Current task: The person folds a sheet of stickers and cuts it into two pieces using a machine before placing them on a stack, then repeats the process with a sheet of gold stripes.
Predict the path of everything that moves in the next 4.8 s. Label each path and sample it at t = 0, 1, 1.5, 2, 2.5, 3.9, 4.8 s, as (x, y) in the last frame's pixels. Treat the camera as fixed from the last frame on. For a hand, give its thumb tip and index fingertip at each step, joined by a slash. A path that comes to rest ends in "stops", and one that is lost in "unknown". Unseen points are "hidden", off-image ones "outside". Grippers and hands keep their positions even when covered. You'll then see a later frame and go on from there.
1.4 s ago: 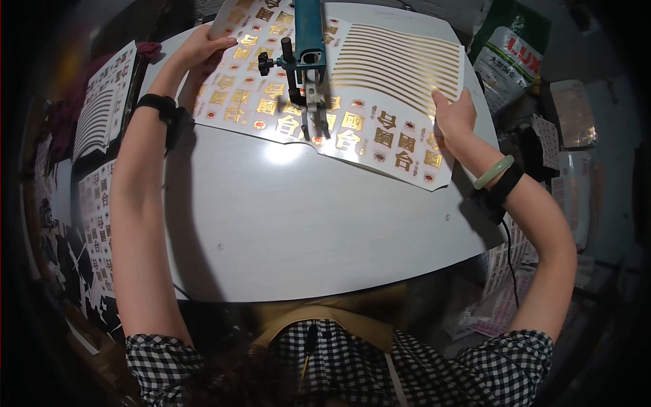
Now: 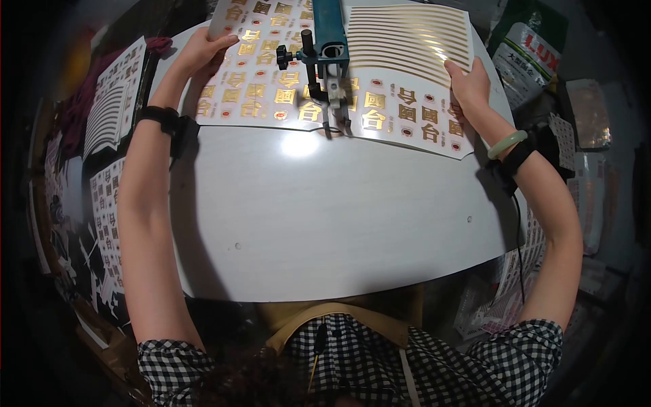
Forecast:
sticker sheets with gold characters: (262, 58) (264, 38) (164, 70) (109, 68) (129, 139) (153, 137) (153, 137)
sticker sheets with gold stripes and characters: (403, 77) (404, 61) (475, 80) (475, 91) (476, 93) (477, 63) (419, 130)
left hand: (239, 35)/(231, 42) (228, 24)/(221, 32) (113, 74)/(121, 73) (80, 107)/(84, 108) (102, 175)/(103, 174) (381, 28)/(380, 7) (338, 93)/(334, 95)
right hand: (448, 62)/(463, 65) (444, 47)/(457, 48) (520, 79)/(520, 74) (516, 99)/(515, 95) (516, 104)/(510, 99) (548, 114)/(545, 93) (477, 114)/(476, 104)

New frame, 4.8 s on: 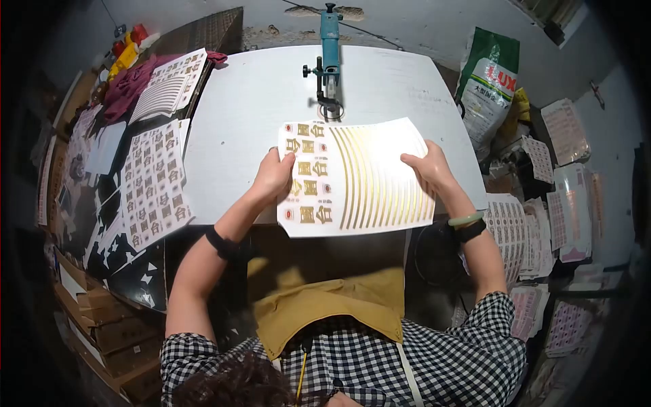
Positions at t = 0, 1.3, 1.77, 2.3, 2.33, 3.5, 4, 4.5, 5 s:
sticker sheets with gold stripes and characters: (356, 178) (357, 157) (360, 155) (355, 152) (354, 152) (341, 148) (343, 140) (345, 132) (347, 124)
left hand: (290, 154)/(290, 156) (297, 136)/(296, 141) (299, 135)/(298, 138) (297, 130)/(292, 133) (297, 129)/(292, 132) (292, 114)/(285, 114) (292, 110)/(284, 110) (293, 103)/(285, 103) (293, 98)/(286, 97)
right hand: (408, 156)/(410, 148) (403, 134)/(410, 128) (402, 131)/(409, 126) (399, 132)/(405, 127) (399, 134)/(405, 128) (392, 139)/(403, 137) (390, 130)/(403, 127) (389, 122)/(403, 119) (391, 113)/(402, 110)

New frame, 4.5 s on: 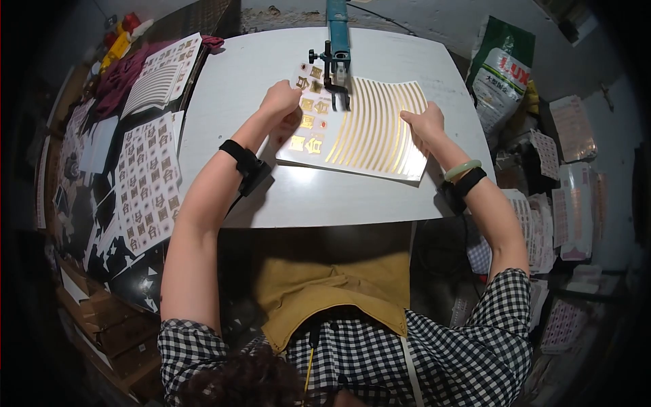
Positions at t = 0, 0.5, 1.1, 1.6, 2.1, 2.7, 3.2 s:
sticker sheets with gold stripes and characters: (355, 123) (357, 113) (358, 104) (360, 97) (360, 89) (360, 81) (359, 74)
left hand: (297, 91)/(289, 90) (298, 85)/(290, 83) (299, 77)/(291, 77) (300, 72)/(293, 72) (302, 66)/(296, 67) (303, 58)/(297, 60) (303, 54)/(298, 56)
right hand: (404, 114)/(419, 110) (405, 104)/(417, 100) (401, 91)/(411, 88) (398, 81)/(408, 79) (399, 76)/(407, 74) (398, 69)/(405, 67) (395, 61)/(403, 56)

